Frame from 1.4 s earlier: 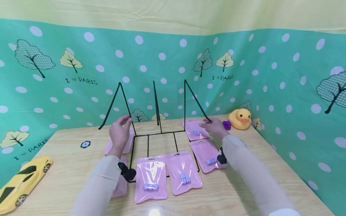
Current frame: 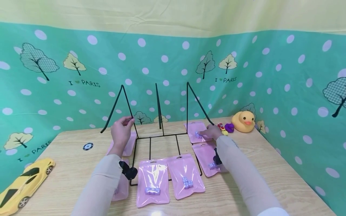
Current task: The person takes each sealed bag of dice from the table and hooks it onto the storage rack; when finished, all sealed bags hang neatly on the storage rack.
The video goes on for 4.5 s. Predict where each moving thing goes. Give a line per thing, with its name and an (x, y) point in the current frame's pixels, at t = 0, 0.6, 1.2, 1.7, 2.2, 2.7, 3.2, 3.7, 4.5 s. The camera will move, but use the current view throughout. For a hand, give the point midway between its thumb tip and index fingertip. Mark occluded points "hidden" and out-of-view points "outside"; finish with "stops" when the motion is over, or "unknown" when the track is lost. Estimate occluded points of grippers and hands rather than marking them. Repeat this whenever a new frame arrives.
pink sealed bag of dice: (197, 133) (198, 130) (197, 129) (201, 125) (205, 125) (207, 133) (211, 145) (215, 148) (209, 140)
right hand: (202, 131) (202, 131) (202, 125) (206, 122) (210, 123) (214, 132) (219, 144) (225, 146) (217, 138)

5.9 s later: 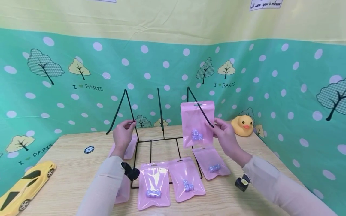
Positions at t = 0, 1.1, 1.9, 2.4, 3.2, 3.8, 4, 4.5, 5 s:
pink sealed bag of dice: (197, 124) (191, 109) (190, 106) stops
right hand: (205, 124) (197, 108) (196, 107) (201, 113) (207, 143) (208, 152) (208, 152) (209, 153) (211, 153)

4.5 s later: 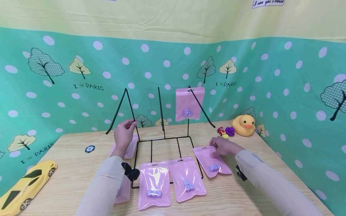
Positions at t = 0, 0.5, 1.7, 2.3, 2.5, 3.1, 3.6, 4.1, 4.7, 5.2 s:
pink sealed bag of dice: (212, 161) (212, 160) (213, 160) (215, 159) (216, 159) (217, 157) (214, 155) (212, 159) (215, 154) (214, 152)
right hand: (210, 153) (212, 153) (215, 148) (219, 144) (219, 143) (222, 142) (224, 142) (224, 144) (227, 135) (223, 132)

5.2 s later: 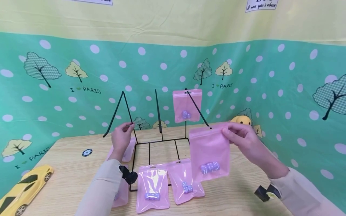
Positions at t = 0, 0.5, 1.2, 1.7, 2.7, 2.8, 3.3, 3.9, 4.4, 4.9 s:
pink sealed bag of dice: (210, 152) (207, 145) (196, 126) (192, 118) (189, 109) (189, 108) stops
right hand: (219, 133) (216, 128) (207, 115) (201, 107) (197, 99) (197, 98) (196, 98) (198, 98) (198, 122) (190, 153)

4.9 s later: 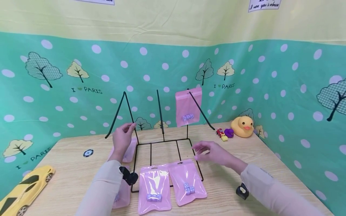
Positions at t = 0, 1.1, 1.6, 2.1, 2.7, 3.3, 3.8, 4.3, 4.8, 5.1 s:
pink sealed bag of dice: (188, 182) (187, 181) (186, 181) (188, 178) (188, 175) (187, 163) (179, 161) (167, 159) (162, 156) (161, 154)
right hand: (192, 154) (184, 167) (187, 164) (191, 161) (193, 160) (194, 152) (188, 148) (179, 142) (175, 138) (173, 136)

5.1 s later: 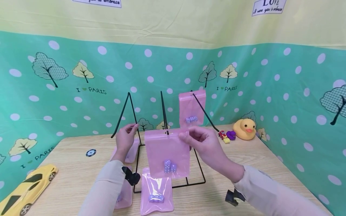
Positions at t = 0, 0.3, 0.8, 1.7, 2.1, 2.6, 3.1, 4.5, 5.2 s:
pink sealed bag of dice: (168, 154) (166, 145) (165, 132) (162, 115) (162, 112) stops
right hand: (178, 137) (177, 131) (174, 120) (170, 104) (169, 102) (169, 100) (169, 100) (166, 164) (161, 177)

